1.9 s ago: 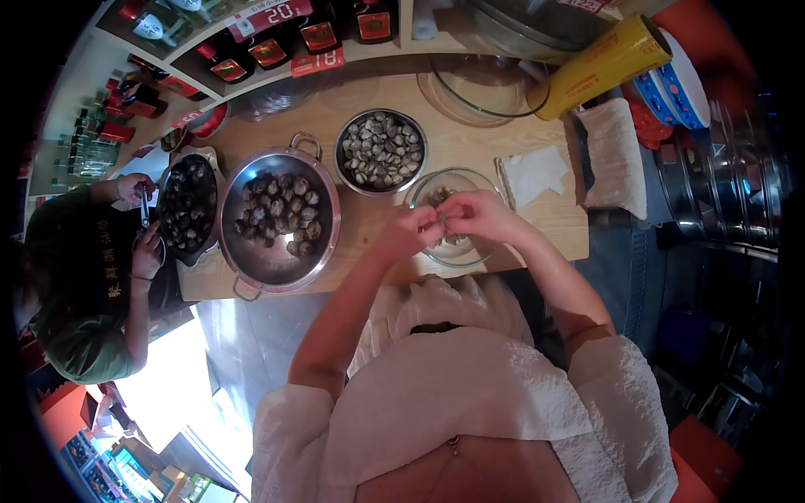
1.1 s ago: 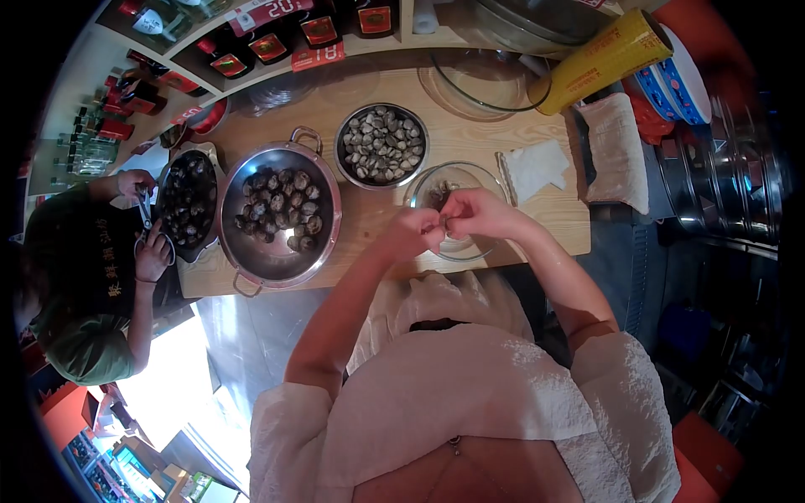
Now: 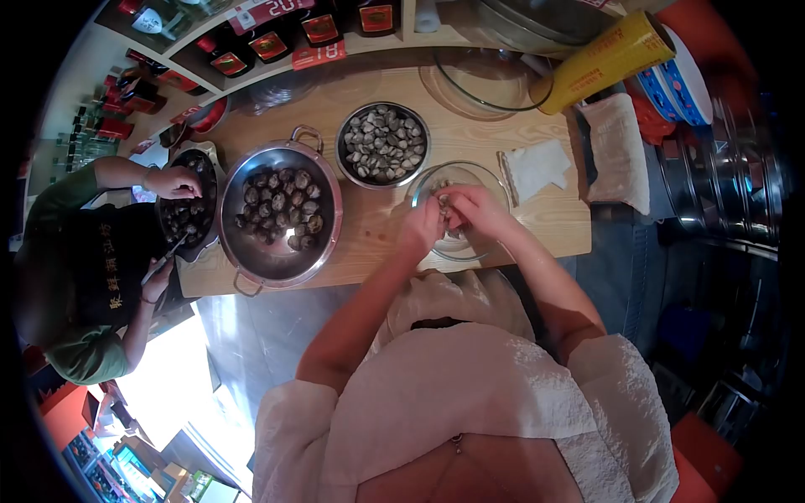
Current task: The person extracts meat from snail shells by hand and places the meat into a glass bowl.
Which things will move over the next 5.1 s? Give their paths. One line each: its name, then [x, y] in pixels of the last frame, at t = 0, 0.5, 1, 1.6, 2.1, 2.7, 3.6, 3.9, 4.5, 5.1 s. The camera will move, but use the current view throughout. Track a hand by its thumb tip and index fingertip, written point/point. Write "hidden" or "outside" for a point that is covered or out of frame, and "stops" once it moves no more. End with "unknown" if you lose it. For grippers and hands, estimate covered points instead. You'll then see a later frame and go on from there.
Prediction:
small ribbed cockle: [444, 209] [444, 205] [458, 191] [451, 199] [456, 197] [463, 193] hidden hidden hidden hidden
small ribbed cockle: hidden hidden hidden hidden hidden hidden [379, 146] [382, 187] [447, 223] [467, 233]
left hand: [435, 201]/[441, 213] [435, 190]/[441, 216] [425, 192]/[430, 215] [441, 199]/[437, 206] [420, 212]/[419, 219] [421, 217]/[419, 224] [366, 215]/[370, 222] [382, 197]/[382, 203] [451, 234]/[442, 238] [467, 241]/[462, 245]
right hand: [450, 198]/[438, 196] [449, 199]/[439, 192] [461, 184]/[459, 186] [458, 193]/[453, 197] [456, 187]/[456, 192] [465, 186]/[464, 182] [382, 146]/[386, 136] [393, 188]/[387, 180] [459, 229]/[455, 219] [474, 245]/[473, 235]

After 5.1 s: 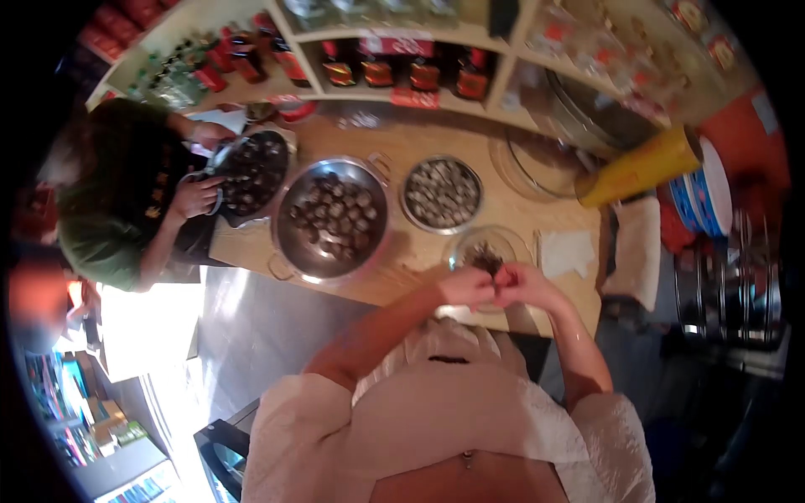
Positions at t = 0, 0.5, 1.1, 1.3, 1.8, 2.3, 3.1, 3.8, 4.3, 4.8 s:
small ribbed cockle: [494, 284] [496, 282] [496, 282] [494, 279] [495, 270] [495, 263] [495, 268] hidden hidden hidden
small ribbed cockle: hidden hidden hidden hidden hidden hidden hidden hidden [451, 192] [468, 247]
left hand: [492, 291]/[486, 295] [493, 288]/[487, 295] [497, 278]/[492, 289] [497, 267]/[495, 282] [495, 271]/[491, 285] [484, 250]/[482, 274] [468, 249]/[467, 268] [451, 268]/[450, 281] [436, 253]/[437, 263] [464, 249]/[460, 257]
right hand: [498, 294]/[499, 287] [502, 289]/[502, 283] [503, 283]/[501, 279] [498, 277]/[495, 274] [500, 268]/[495, 270] [508, 255]/[501, 263] [500, 265]/[501, 273] [455, 193]/[460, 190] [456, 197]/[457, 189] [474, 258]/[472, 245]

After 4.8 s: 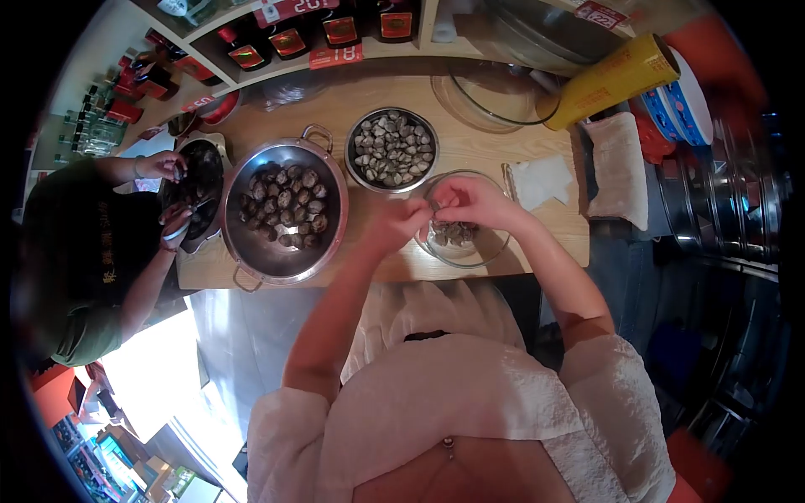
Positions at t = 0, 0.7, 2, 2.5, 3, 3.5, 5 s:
small ribbed cockle: [433, 206] [471, 229] [469, 237] [470, 230] [466, 218] [472, 207] hidden
left hand: [428, 209]/[427, 219] [465, 236]/[463, 242] [464, 245]/[476, 240] [468, 234]/[473, 242] [457, 225]/[459, 233] [457, 217]/[458, 221] [379, 237]/[380, 240]
right hand: [443, 217]/[436, 203] [480, 239]/[476, 228] [479, 247]/[478, 238] [481, 234]/[473, 228] [476, 217]/[468, 218] [477, 196]/[478, 200] [394, 130]/[398, 118]

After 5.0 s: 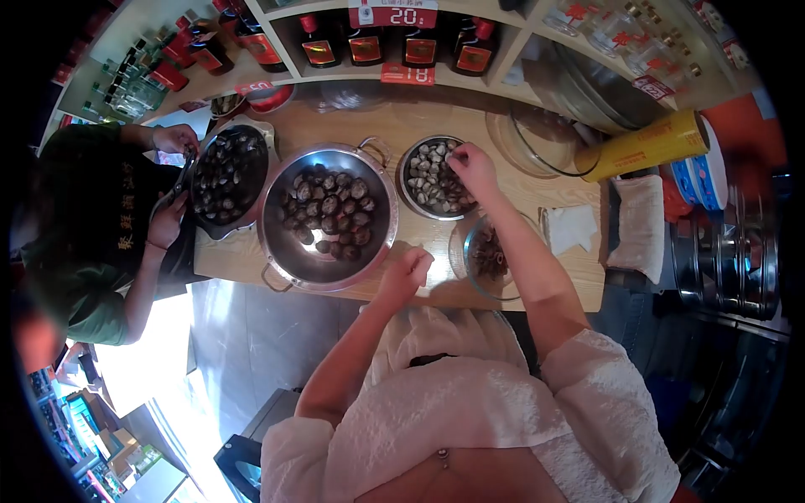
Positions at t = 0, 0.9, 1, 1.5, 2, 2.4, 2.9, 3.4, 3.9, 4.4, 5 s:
small ribbed cockle: [450, 156] [512, 270] [514, 274] [515, 276] [511, 272] [512, 267] [512, 261] [512, 254] [495, 275] [501, 266] hidden
left hand: [431, 261]/[429, 264] [505, 279]/[502, 279] [507, 285]/[503, 285] [506, 279]/[507, 284] [502, 272]/[507, 278] [503, 263]/[505, 268] [503, 270]/[501, 266] [507, 254]/[505, 262] [480, 244]/[483, 254] [469, 247]/[471, 255] [446, 266]/[446, 276]
right hand: [454, 159]/[459, 149] [520, 276]/[514, 269] [520, 281]/[514, 275] [526, 282]/[516, 274] [518, 270]/[510, 266] [516, 265]/[513, 253] [517, 256]/[512, 252] [526, 248]/[516, 252] [497, 275]/[498, 276] [504, 266]/[507, 264] [443, 169]/[450, 160]

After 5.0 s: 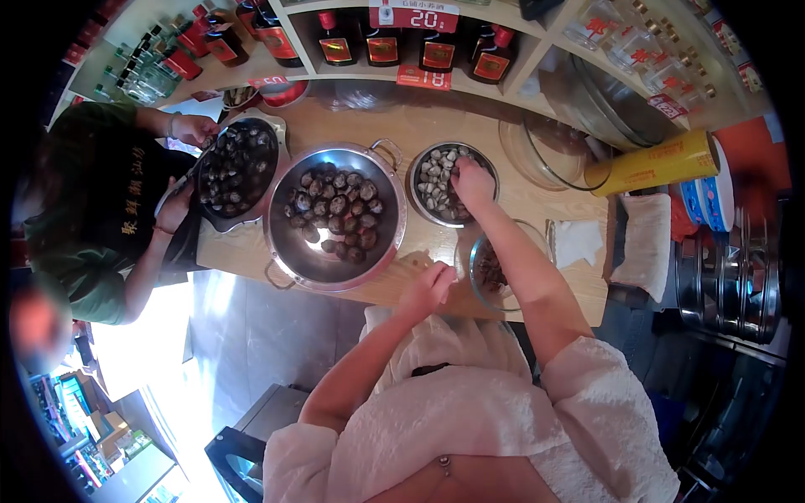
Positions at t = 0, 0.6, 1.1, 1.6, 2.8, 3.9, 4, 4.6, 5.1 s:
small ribbed cockle: [455, 170] [511, 255] [521, 272] [517, 276] [519, 259] [516, 269] [513, 270] [515, 268] hidden
left hand: [451, 273]/[450, 284] [508, 253]/[502, 262] [516, 273]/[509, 281] [508, 278]/[511, 282] [515, 249]/[520, 262] [504, 252]/[504, 259] [503, 252]/[503, 261] [505, 259]/[505, 267] [478, 268]/[477, 273]
right hand: [454, 175]/[461, 167] [515, 258]/[508, 252] [528, 282]/[526, 271] [525, 285]/[524, 275] [528, 249]/[521, 249] [518, 277]/[522, 278] [517, 279]/[521, 279] [525, 277]/[526, 278] [491, 202]/[492, 203]

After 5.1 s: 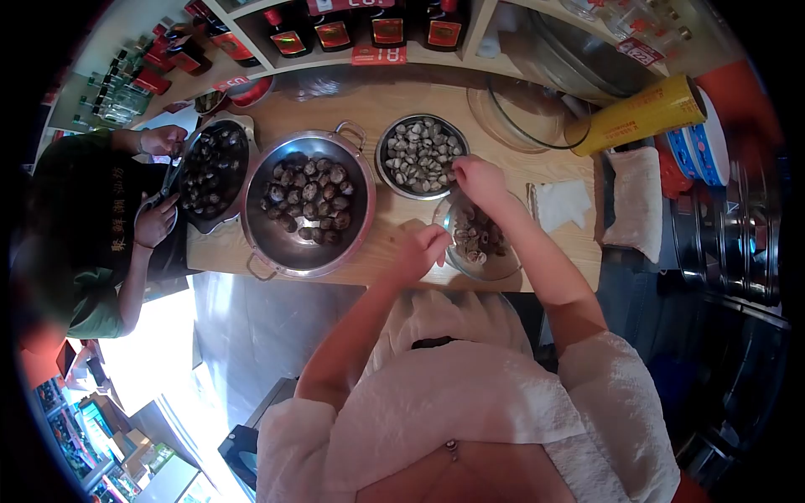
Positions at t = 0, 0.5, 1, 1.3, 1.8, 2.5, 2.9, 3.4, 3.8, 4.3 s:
small ribbed cockle: hidden [420, 140] [463, 222] [478, 235] [478, 247] [481, 254] [482, 257] [484, 257] [482, 237] [489, 231]
left hand: [448, 238]/[449, 244] [412, 236]/[416, 241] [458, 228]/[457, 233] [476, 239]/[469, 246] [470, 256]/[469, 260] [469, 260]/[469, 264] [478, 258]/[475, 266] [475, 254]/[480, 263] [481, 222]/[481, 248] [487, 212]/[491, 243]
right hand: [459, 170]/[460, 171] [421, 144]/[423, 132] [473, 227]/[464, 213] [486, 238]/[481, 229] [483, 250]/[482, 243] [489, 258]/[487, 250] [488, 260]/[486, 252] [493, 257]/[486, 249] [485, 236]/[477, 230] [499, 218]/[483, 216]

